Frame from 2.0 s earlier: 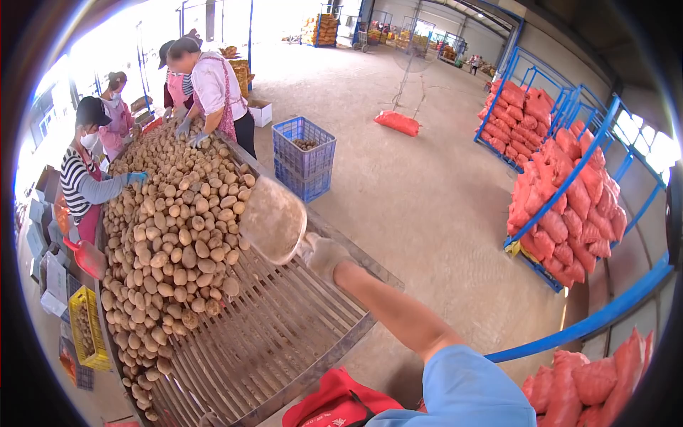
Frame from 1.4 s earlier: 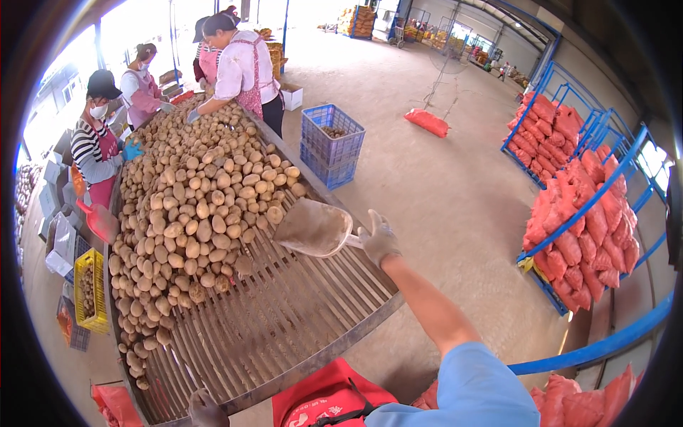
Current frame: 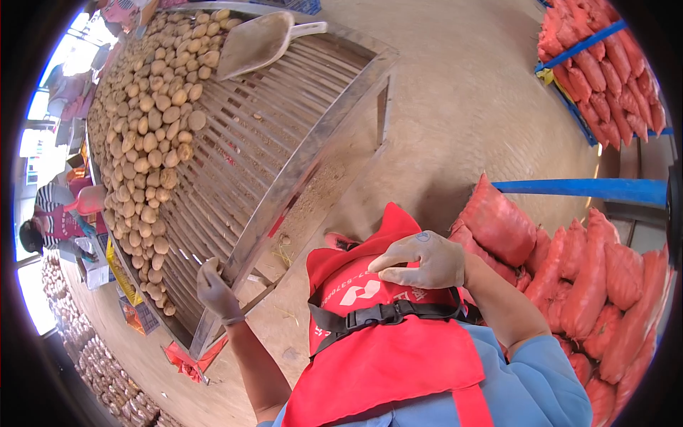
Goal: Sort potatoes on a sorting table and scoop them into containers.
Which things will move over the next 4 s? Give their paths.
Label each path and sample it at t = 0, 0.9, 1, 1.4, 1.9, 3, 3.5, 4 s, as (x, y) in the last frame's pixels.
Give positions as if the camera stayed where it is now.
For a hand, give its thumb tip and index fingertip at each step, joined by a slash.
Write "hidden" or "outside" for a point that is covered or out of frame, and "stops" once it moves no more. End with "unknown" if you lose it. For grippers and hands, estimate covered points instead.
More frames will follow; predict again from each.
left hand: (205, 265)/(212, 258) (412, 185)/(412, 186) (423, 186)/(419, 185) (403, 148)/(397, 152) (408, 170)/(402, 178) (334, 228)/(337, 230) (318, 260)/(321, 254) (271, 272)/(276, 263)
right hand: (386, 275)/(376, 267) (458, 211)/(453, 226) (456, 210)/(453, 221) (402, 312)/(395, 315) (407, 308)/(400, 303) (432, 290)/(426, 290) (402, 265)/(398, 264) (414, 266)/(411, 269)

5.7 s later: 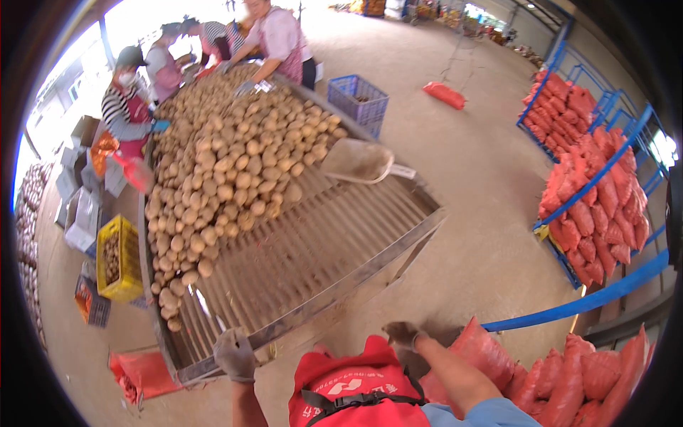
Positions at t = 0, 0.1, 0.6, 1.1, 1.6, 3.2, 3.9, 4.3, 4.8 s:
left hand: (238, 332)/(239, 333) (239, 337)/(240, 338) (247, 340)/(247, 338) (212, 342)/(218, 349) (213, 344)/(221, 351) (210, 344)/(214, 349) (212, 353)/(216, 356) (201, 342)/(206, 344) (202, 343)/(206, 344)
right hand: (386, 335)/(381, 328) (373, 326)/(370, 324) (368, 242)/(363, 236) (382, 224)/(379, 230) (377, 228)/(378, 235) (368, 238)/(367, 241) (374, 255)/(377, 257) (365, 234)/(368, 236) (365, 234)/(368, 237)

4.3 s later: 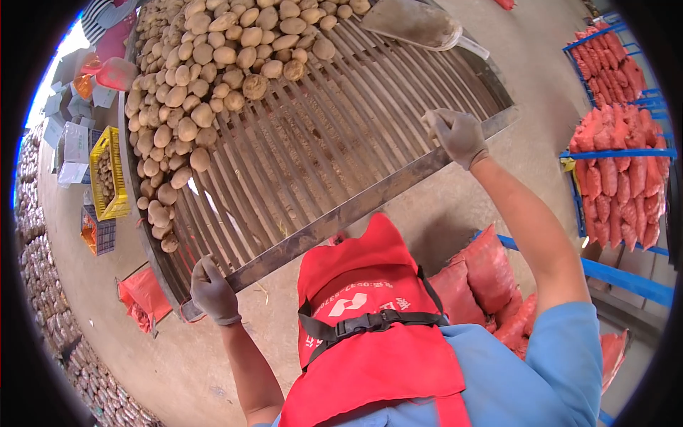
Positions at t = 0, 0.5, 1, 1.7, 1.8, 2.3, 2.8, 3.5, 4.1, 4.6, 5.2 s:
right hand: (429, 115)/(427, 118) (430, 116)/(428, 120) (429, 115)/(428, 120) (424, 117)/(426, 126) (422, 119)/(424, 125) (413, 132)/(415, 138) (417, 126)/(419, 134) (419, 126)/(420, 133) (420, 130)/(419, 128) (418, 127)/(421, 134) (415, 124)/(419, 134)

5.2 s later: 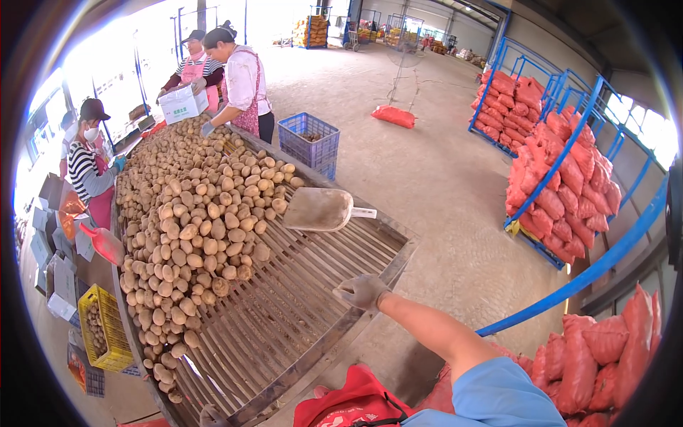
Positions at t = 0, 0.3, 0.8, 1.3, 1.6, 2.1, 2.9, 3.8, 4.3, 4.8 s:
left hand: (213, 407)/(211, 408) (212, 406)/(212, 408) (213, 407)/(211, 408) (208, 409)/(214, 412) (210, 409)/(215, 411) (208, 409)/(216, 412) (209, 409)/(216, 413) (216, 410)/(225, 415) stops
right hand: (335, 291)/(344, 295) (335, 291)/(344, 296) (335, 292)/(345, 297) (338, 293)/(344, 296) (339, 292)/(344, 294) (341, 291)/(350, 294) (341, 292)/(345, 294) (349, 287)/(349, 291) stops

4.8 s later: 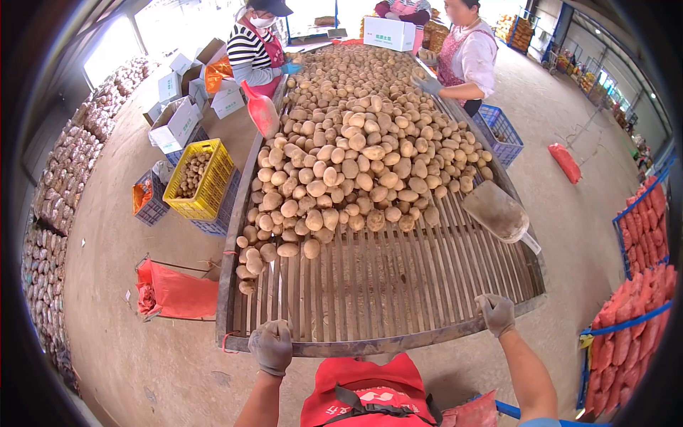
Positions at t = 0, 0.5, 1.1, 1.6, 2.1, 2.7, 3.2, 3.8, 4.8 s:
left hand: (282, 323)/(285, 332) (280, 323)/(284, 331) (285, 323)/(286, 332) (287, 323)/(289, 330) (285, 323)/(286, 329) (287, 323)/(288, 330) (288, 323)/(290, 329) (279, 323)/(282, 327) (273, 319)/(271, 317)

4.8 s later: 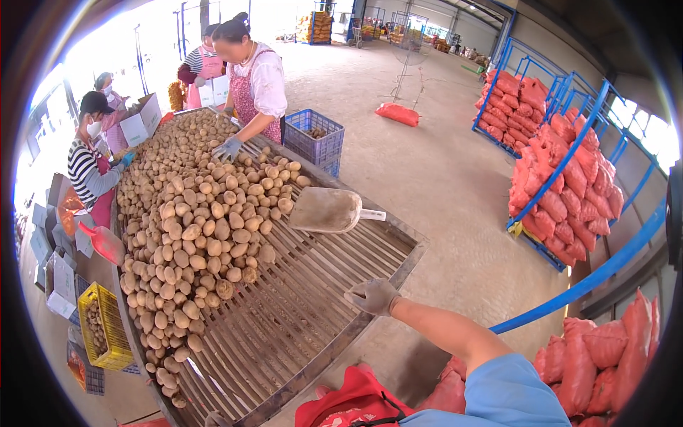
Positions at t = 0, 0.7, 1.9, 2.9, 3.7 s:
left hand: (217, 413)/(216, 413) (216, 414)/(217, 414) (216, 413)/(218, 415) (223, 412)/(230, 417) (221, 413)/(230, 420)
right hand: (347, 295)/(354, 298) (346, 295)/(355, 299) (348, 296)/(356, 299) (359, 287)/(360, 292) (360, 286)/(361, 292)

